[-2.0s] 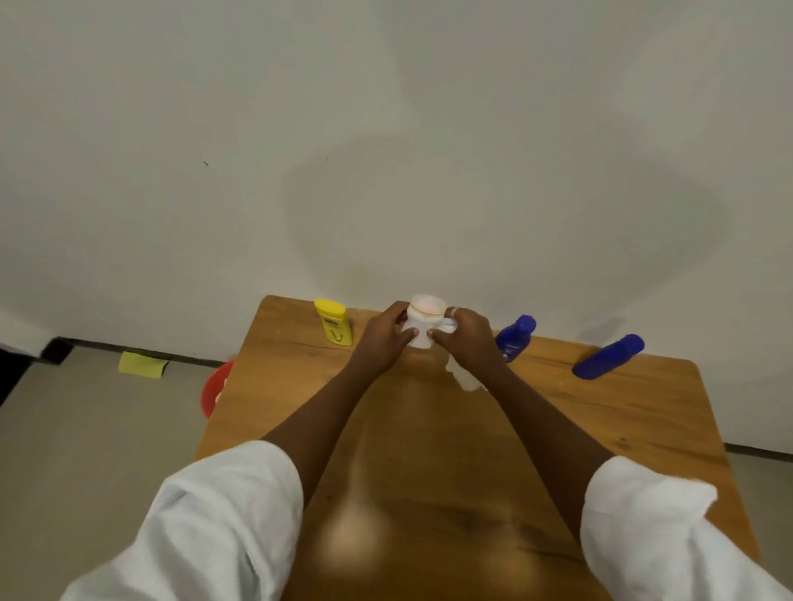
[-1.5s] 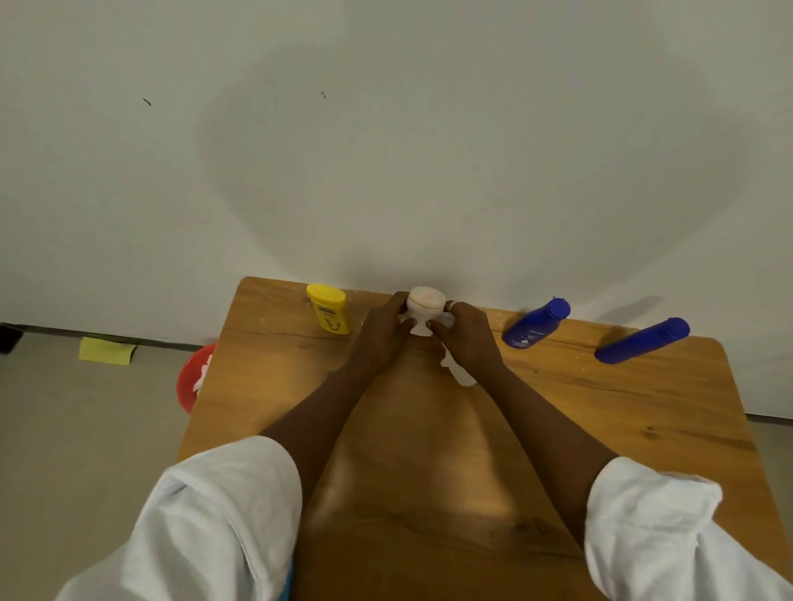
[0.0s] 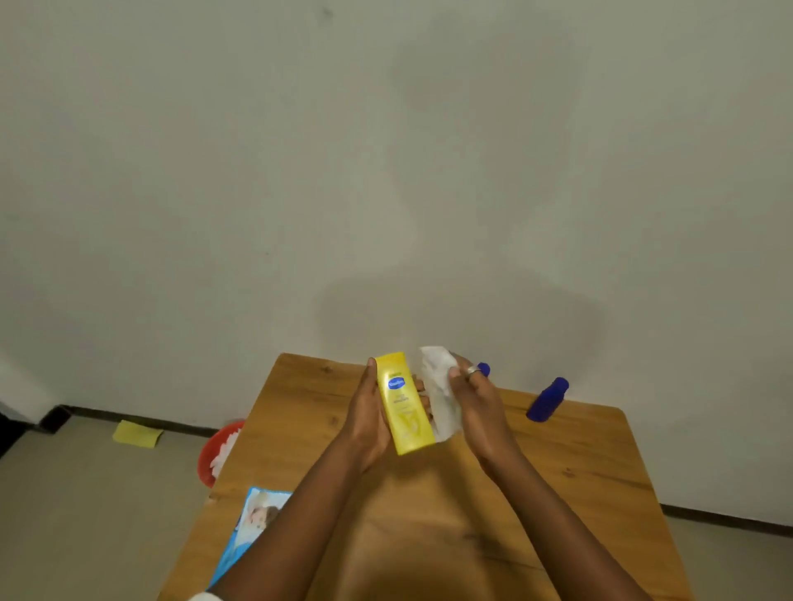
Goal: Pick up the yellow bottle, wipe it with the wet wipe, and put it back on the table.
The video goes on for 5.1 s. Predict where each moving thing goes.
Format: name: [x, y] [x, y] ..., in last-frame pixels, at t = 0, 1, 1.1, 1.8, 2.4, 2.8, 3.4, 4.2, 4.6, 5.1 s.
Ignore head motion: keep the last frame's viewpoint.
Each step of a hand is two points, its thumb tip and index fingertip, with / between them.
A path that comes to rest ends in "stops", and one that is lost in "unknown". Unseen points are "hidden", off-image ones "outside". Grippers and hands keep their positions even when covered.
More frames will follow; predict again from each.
yellow lotion bottle: [404, 403] [458, 413] [452, 385] [425, 345] [451, 392] [477, 377] [538, 392] [499, 384] [508, 395] [485, 380]
white wet wipe: [440, 390] [519, 389] [515, 397] [487, 435] [512, 418] [520, 432] [519, 487] [528, 374] [531, 386] [534, 426]
left hand: [375, 362]/[418, 375] [431, 359]/[497, 376] [435, 350]/[499, 370] [429, 333]/[453, 355] [440, 343]/[499, 357] [465, 331]/[501, 330] [578, 399]/[544, 326] [532, 401]/[473, 302] [535, 410]/[483, 310] [521, 403]/[457, 316]
right hand: [450, 367]/[436, 354] [458, 488]/[493, 389] [436, 497]/[475, 393] [458, 479]/[458, 412] [465, 535]/[501, 409] [492, 461]/[525, 390] [523, 428]/[509, 420] [535, 408]/[516, 380] [538, 419]/[527, 362] [543, 429]/[529, 398]

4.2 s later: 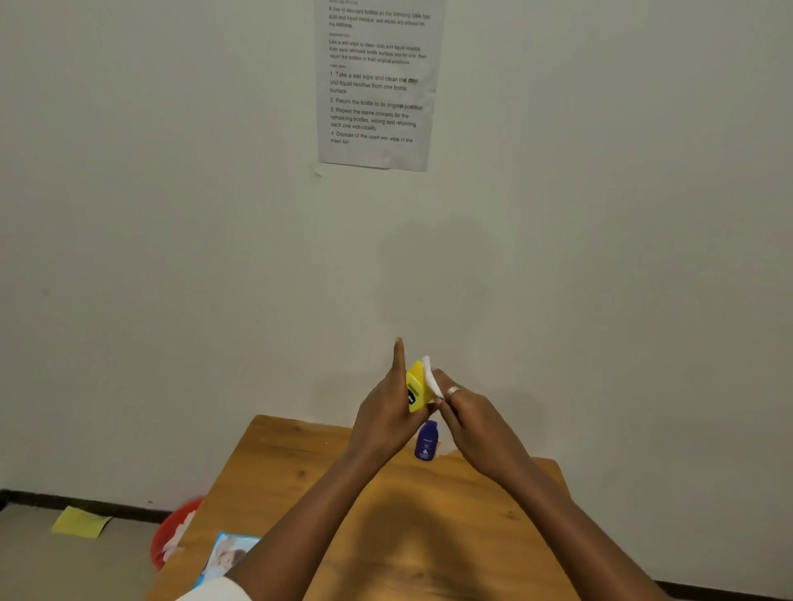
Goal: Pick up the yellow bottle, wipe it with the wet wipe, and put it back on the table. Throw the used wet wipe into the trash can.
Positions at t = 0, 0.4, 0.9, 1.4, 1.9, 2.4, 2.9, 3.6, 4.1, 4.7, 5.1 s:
yellow lotion bottle: [416, 388] [421, 395] [410, 391] [412, 423] [357, 479] [309, 412] [307, 420] stops
white wet wipe: [431, 378] [432, 384] [442, 421] [426, 479] [384, 506] [325, 425] [319, 433] [322, 443] [299, 439] [232, 530] [96, 535]
left hand: [438, 400]/[398, 336] [440, 407]/[404, 339] [433, 405]/[393, 350] [403, 413]/[407, 403] [356, 475]/[357, 457] [306, 412]/[306, 402] [300, 422]/[304, 414] [293, 430]/[285, 423] [300, 436]/[309, 416] [235, 526]/[238, 497] [95, 542]/[114, 532]
right hand: [434, 397]/[426, 384] [435, 402]/[430, 370] [446, 420]/[440, 404] [420, 426]/[421, 424] [363, 480]/[376, 486] [318, 411]/[324, 415] [315, 419]/[318, 422] [328, 435]/[325, 439] [294, 440]/[299, 416] [250, 529]/[234, 510] [69, 554]/[90, 521]

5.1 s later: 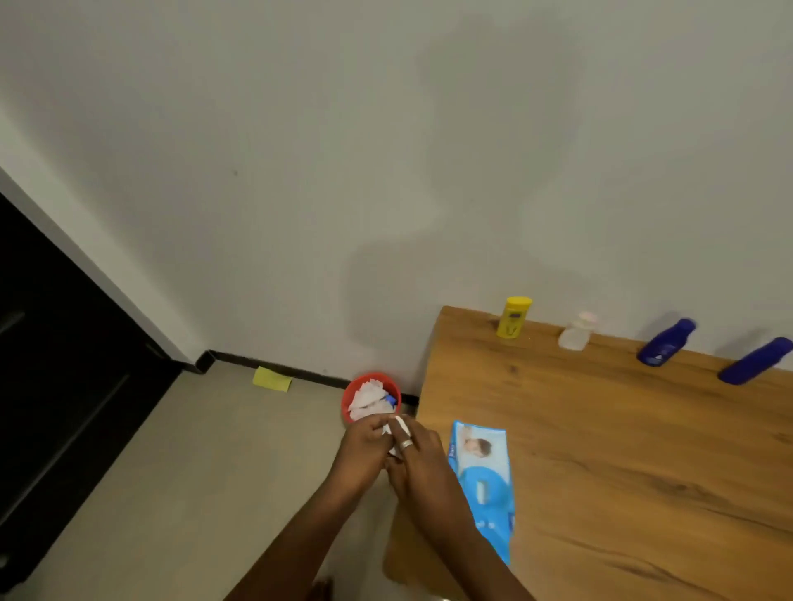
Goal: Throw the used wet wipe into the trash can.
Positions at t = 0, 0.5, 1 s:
white wet wipe: [396, 430] [315, 394] [343, 386]
left hand: [394, 435]/[406, 427] [313, 403]/[323, 397] [338, 395]/[342, 383]
right hand: [390, 450]/[387, 416] [318, 399]/[311, 398] [343, 387]/[355, 380]

